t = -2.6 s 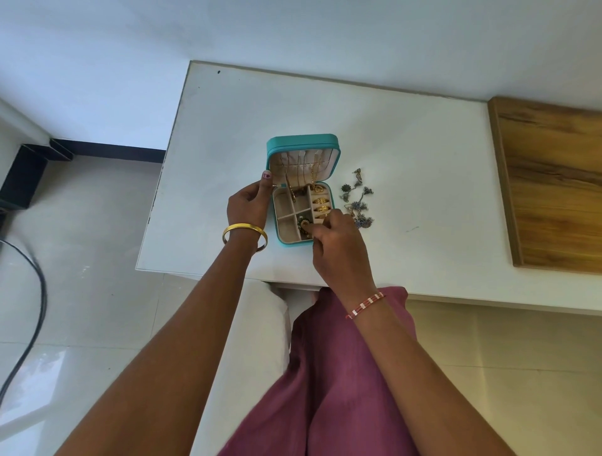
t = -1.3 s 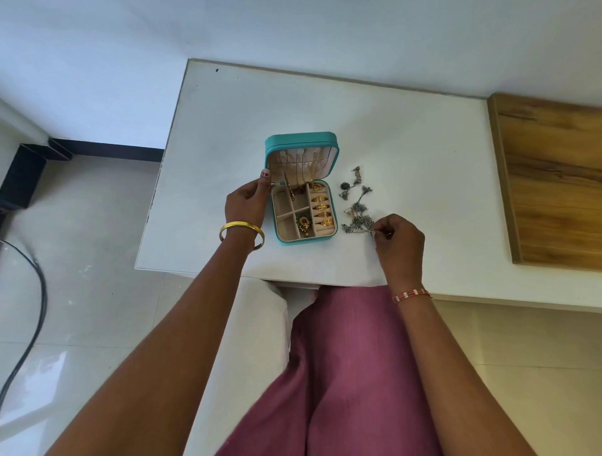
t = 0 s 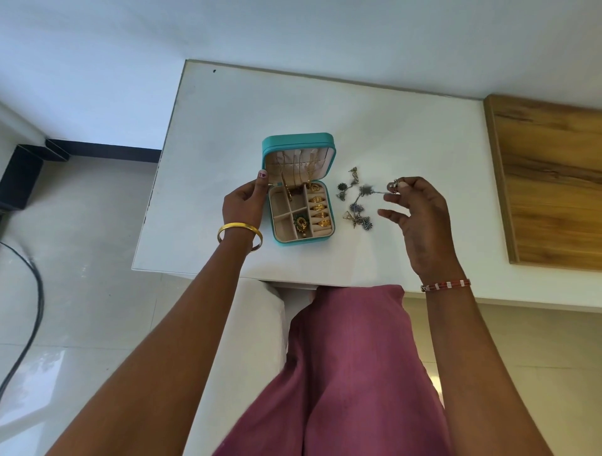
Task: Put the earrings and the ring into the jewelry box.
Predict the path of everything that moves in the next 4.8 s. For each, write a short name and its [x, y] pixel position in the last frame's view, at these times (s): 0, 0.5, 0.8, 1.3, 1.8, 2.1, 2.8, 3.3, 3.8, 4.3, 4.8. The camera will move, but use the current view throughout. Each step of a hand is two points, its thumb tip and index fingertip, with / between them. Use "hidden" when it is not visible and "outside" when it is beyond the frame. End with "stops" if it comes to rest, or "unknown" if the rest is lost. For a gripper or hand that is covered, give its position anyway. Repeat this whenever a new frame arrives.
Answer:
silver flower drop earring: [373, 191] [372, 239] [348, 229] [352, 234] [352, 233] [346, 216] [284, 226] [282, 232] stops
silver flower drop earring: [363, 222] [363, 222] [363, 222] [363, 222] [363, 222] [363, 222] [363, 222] [365, 223] [362, 211] [368, 192] [372, 198]
right hand: [399, 188]/[395, 187] [377, 213]/[374, 214] [352, 220]/[349, 219] [372, 234]/[371, 231] [355, 233]/[351, 230] [353, 214]/[351, 208] [287, 222]/[285, 218] [370, 221]/[371, 213] [366, 210]/[364, 214] [374, 190]/[375, 189] [378, 184]/[366, 190]

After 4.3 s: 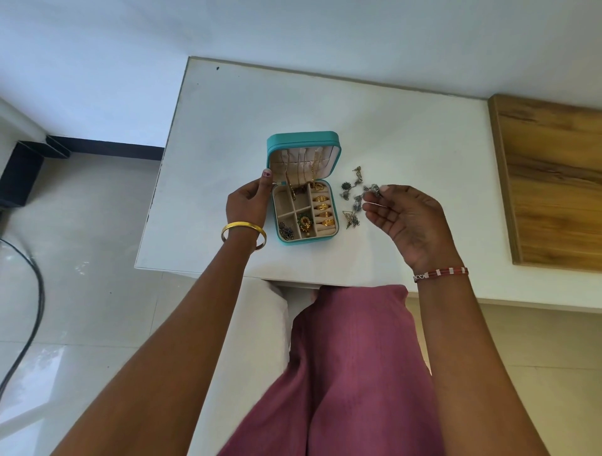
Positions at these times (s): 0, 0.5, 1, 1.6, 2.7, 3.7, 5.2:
silver flower drop earring: [373, 192] [377, 198] [331, 214] [284, 231] [288, 229] stops
small gold bell earring: [351, 219] [351, 219] [351, 219] [351, 219] [361, 226] [372, 220] [361, 193]
small gold bell earring: [358, 173] [358, 173] [358, 173] [358, 173] [358, 173] [358, 173] [361, 190]
right hand: [379, 190]/[381, 188] [383, 184]/[372, 190] [333, 197]/[325, 191] [291, 221]/[282, 213] [365, 230]/[358, 224] [370, 224]/[371, 212] [364, 180]/[356, 177]

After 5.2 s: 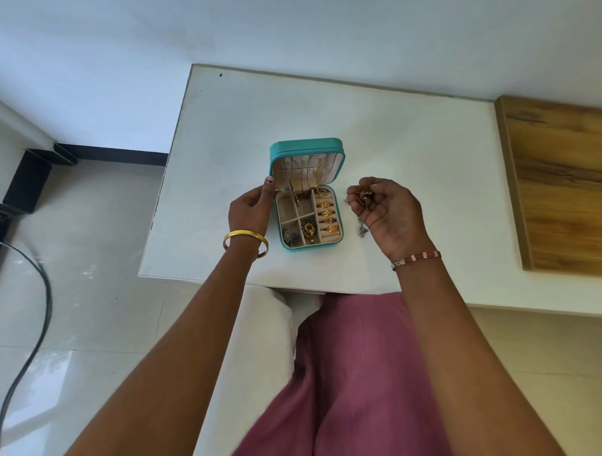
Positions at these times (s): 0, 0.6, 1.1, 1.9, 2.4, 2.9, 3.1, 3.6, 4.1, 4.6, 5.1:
small gold bell earring: [366, 199] hidden hidden [286, 214] stops
small gold bell earring: [366, 196] hidden hidden [287, 211] stops
dark round-stud dangling earring: [362, 227] [362, 227] [362, 227] [362, 220] [362, 217] [360, 211] [350, 205] [306, 201] [306, 212] stops
right hand: [368, 186]/[361, 183] [284, 200]/[281, 193] [295, 218]/[293, 210] [342, 210]/[343, 207] [365, 221]/[365, 219] [368, 205]/[367, 205] [359, 195]/[358, 193] [315, 196]/[313, 193] [332, 194]/[330, 192] [354, 191]/[356, 182] [355, 189]/[357, 192]

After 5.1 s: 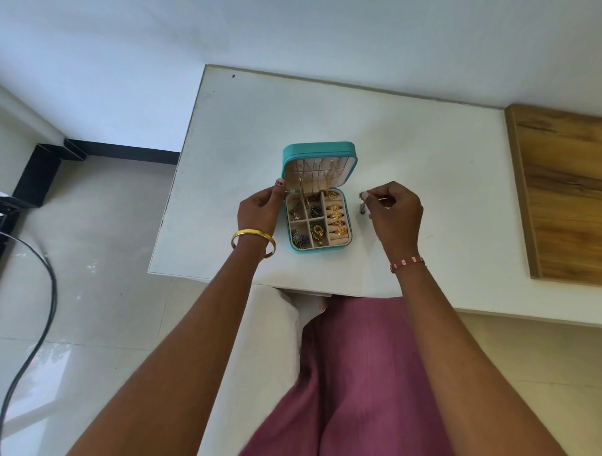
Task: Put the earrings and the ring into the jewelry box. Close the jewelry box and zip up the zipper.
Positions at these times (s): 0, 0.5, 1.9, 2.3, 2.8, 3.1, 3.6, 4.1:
teal jewelry box: [318, 196] [318, 193] [321, 195] [321, 195] [322, 195] [321, 196] [323, 203] [319, 224]
dark round-stud dangling earring: [363, 204] [321, 197] [318, 213] [318, 213] [318, 213] [318, 213] [318, 213] hidden
left hand: [281, 178]/[282, 187] [281, 172]/[282, 187] [289, 194]/[286, 191] [289, 194]/[286, 191] [288, 193]/[286, 189] [276, 220]/[284, 201] [280, 228]/[285, 205] [281, 225]/[286, 206]
right hand: [365, 193]/[367, 195] [332, 185]/[332, 184] [349, 170]/[345, 197] [348, 170]/[346, 199] [350, 173]/[342, 193] [350, 178]/[345, 193] [353, 209]/[352, 180] [331, 224]/[351, 207]

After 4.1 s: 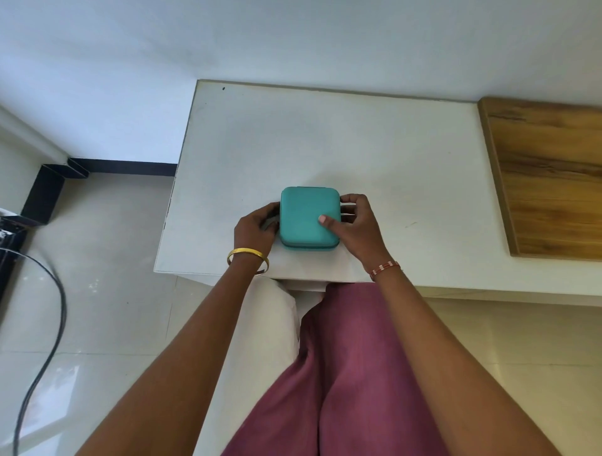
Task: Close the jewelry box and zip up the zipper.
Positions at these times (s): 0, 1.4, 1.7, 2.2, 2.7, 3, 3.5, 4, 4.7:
left hand: [275, 221]/[278, 203] [276, 183]/[293, 183] [283, 181]/[290, 184] [272, 191]/[276, 187] [264, 246]/[273, 242] [273, 248]/[275, 247] [312, 256]/[309, 263] [279, 250]/[280, 250] [300, 230]/[281, 216]
right hand: [320, 216]/[338, 199] [320, 215]/[330, 186] [320, 215]/[330, 187] [319, 215]/[330, 188] [319, 216]/[328, 189] [321, 217]/[327, 188] [341, 211]/[349, 210] [304, 257]/[311, 262] [337, 253]/[341, 259]

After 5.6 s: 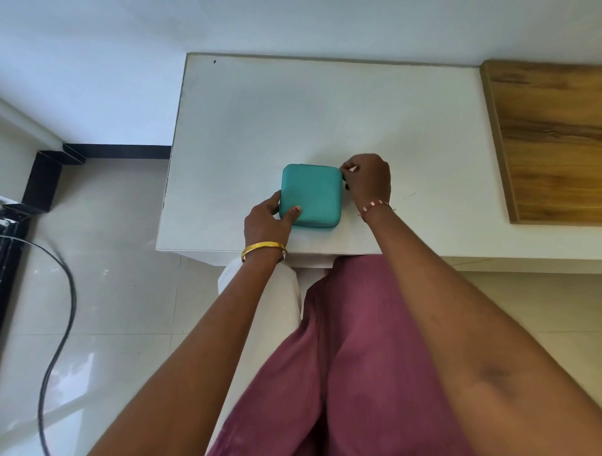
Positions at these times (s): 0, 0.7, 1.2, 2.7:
teal jewelry box: [311, 196] [312, 196] [300, 177] [229, 84]
left hand: [297, 204]/[280, 189] [297, 231]/[302, 198] [276, 200]/[290, 175] [220, 118]/[215, 83]
right hand: [345, 170]/[340, 172] [327, 223]/[331, 190] [317, 204]/[317, 171] [256, 125]/[255, 76]

